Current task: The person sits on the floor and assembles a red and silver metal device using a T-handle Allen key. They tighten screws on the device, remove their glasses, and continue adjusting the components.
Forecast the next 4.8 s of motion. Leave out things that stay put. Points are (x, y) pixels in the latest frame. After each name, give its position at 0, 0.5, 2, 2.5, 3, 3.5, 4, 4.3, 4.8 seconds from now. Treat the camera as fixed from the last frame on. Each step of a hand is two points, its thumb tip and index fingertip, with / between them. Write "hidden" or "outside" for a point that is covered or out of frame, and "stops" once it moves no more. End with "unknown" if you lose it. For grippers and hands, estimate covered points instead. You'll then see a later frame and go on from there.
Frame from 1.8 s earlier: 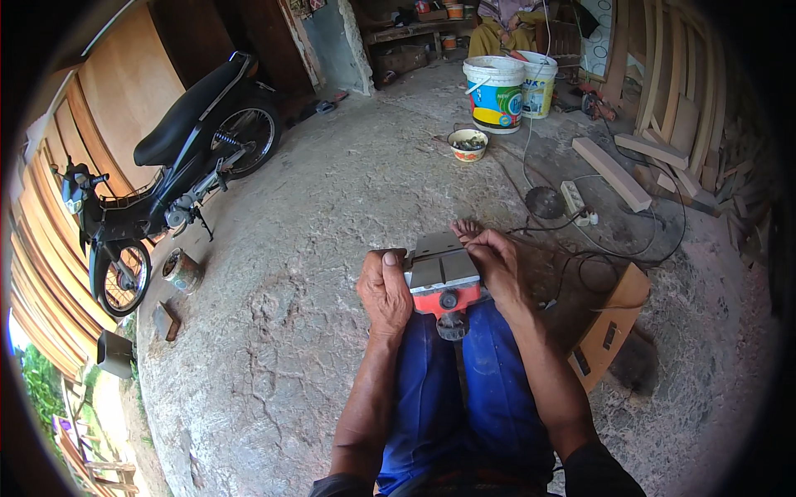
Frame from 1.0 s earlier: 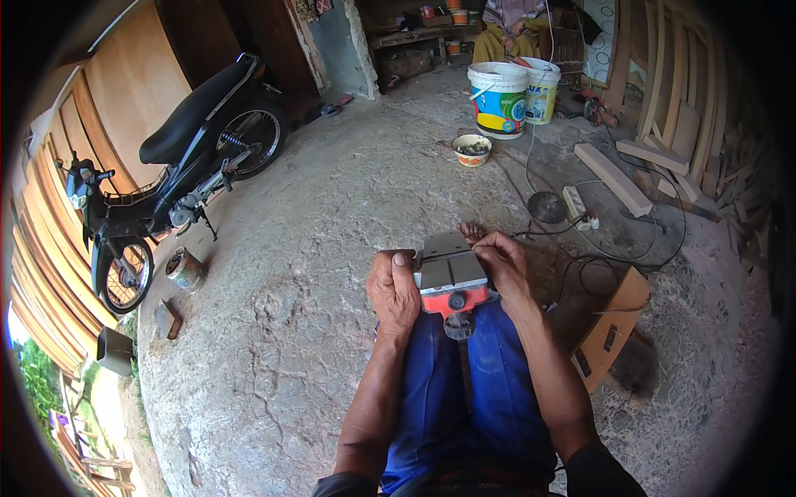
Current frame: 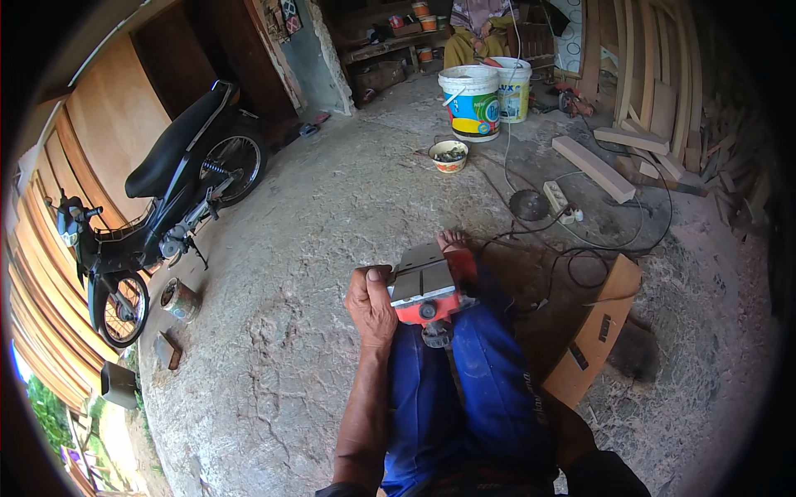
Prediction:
red and silver electric planer: (425, 287) (428, 290) (422, 310) (422, 310) (422, 309) (424, 310) (422, 311) (428, 297) (434, 289)
metal T-handle wrench: hidden hidden (433, 227) (428, 237) (429, 226) (427, 237) (430, 233) (526, 221) hidden
left hand: (371, 269)/(384, 273) (373, 282)/(384, 288) (395, 341)/(384, 339) (394, 341)/(385, 339) (394, 336)/(385, 334) (393, 336)/(385, 334) (389, 334)/(383, 330) (381, 307)/(386, 306) (376, 273)/(388, 282)
right hand: (501, 338)/(503, 329) (504, 345)/(505, 334) (492, 216)/(470, 210) (487, 224)/(469, 217) (487, 224)/(468, 215) (487, 232)/(465, 225) (489, 226)/(470, 217) (532, 254)/(530, 240) (512, 321)/(510, 311)

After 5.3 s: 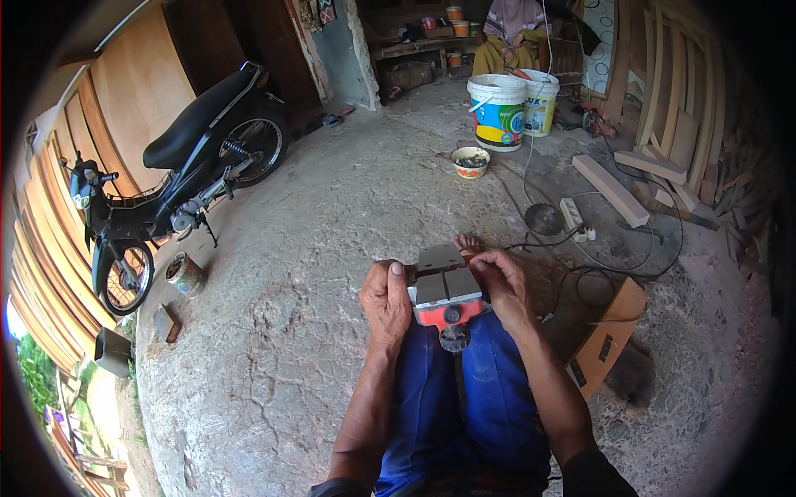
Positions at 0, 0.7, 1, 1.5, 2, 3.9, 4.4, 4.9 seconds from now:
left hand: (395, 264)/(403, 274) (396, 263)/(405, 274) (397, 262)/(408, 273) (393, 266)/(398, 257) (401, 269)/(403, 254) stops
right hand: (481, 265)/(474, 265) (472, 261)/(467, 265) (474, 262)/(469, 266) (468, 265)/(464, 266) (462, 262)/(461, 265) (469, 261)/(469, 267) stops

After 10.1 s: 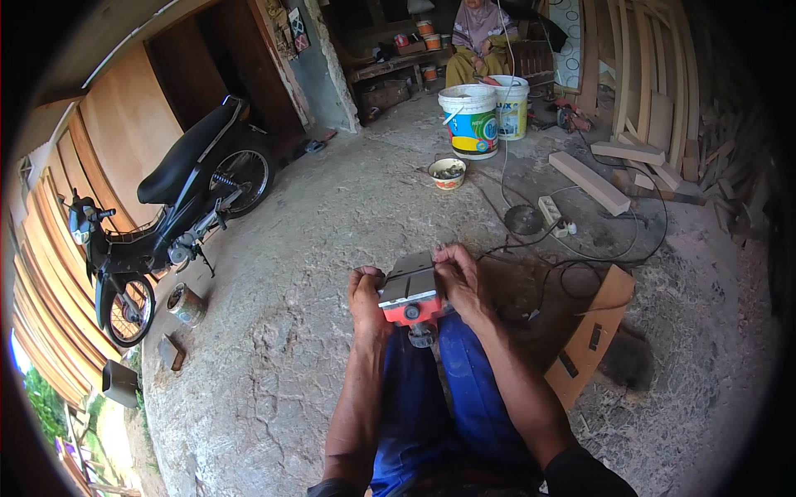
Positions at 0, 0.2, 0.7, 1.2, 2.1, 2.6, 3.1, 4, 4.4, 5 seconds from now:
red and silver electric planer: (410, 291) (411, 291) (415, 290) (415, 290) (418, 292) (416, 292) (401, 317) (414, 322) stops
metal T-handle wrench: hidden hidden hidden hidden hidden hidden hidden hidden (523, 210) (398, 272)
left hand: (373, 276)/(374, 271) (373, 277)/(373, 271) (377, 277)/(378, 270) (376, 277)/(378, 270) (379, 277)/(380, 270) (379, 277)/(380, 267) (358, 323)/(354, 309) (381, 339)/(368, 323) (383, 349)/(367, 326) (385, 347)/(368, 326)
right hand: (439, 269)/(438, 262) (439, 270)/(439, 262) (442, 265)/(440, 262) (439, 265)/(438, 265) (441, 266)/(440, 270) (441, 267)/(442, 273) (511, 302)/(511, 294) (531, 327)/(532, 323) (538, 249)/(533, 224) (454, 277)/(424, 259)

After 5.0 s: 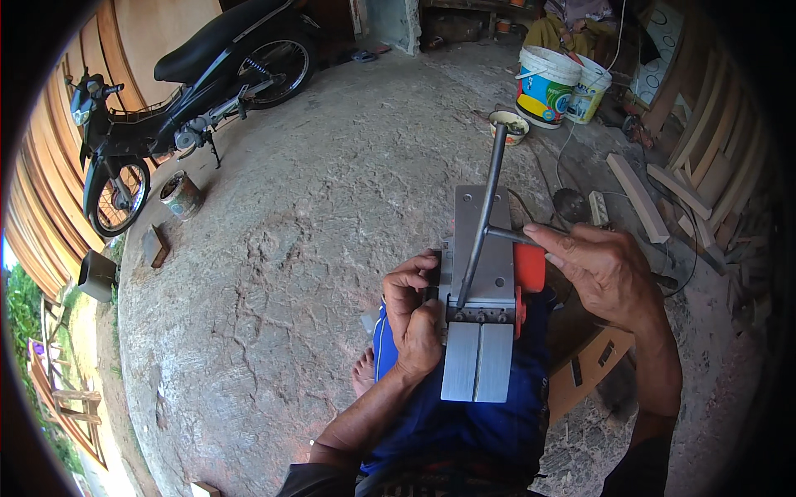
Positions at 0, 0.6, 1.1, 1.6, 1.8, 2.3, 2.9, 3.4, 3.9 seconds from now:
red and silver electric planer: (481, 296) (481, 295) (483, 289) (488, 281) (484, 285) (486, 289) (491, 265) (485, 259) (487, 259)
metal T-handle wrench: (491, 230) (488, 231) (593, 233) hidden hidden hidden hidden hidden hidden
left hand: (432, 311)/(423, 282) (432, 311)/(426, 283) (439, 297)/(443, 271) (435, 277)/(441, 254) (436, 284)/(440, 256) (438, 287)/(441, 260) (443, 245)/(450, 227) (446, 224)/(449, 211) (449, 221)/(450, 210)
right hand: (556, 261)/(533, 227) (558, 264)/(526, 231) (585, 266)/(595, 249) (550, 281)/(551, 272) (521, 271)/(515, 267) (472, 291)/(471, 284) (523, 217)/(508, 227) (522, 232)/(517, 238) (526, 234)/(519, 239)

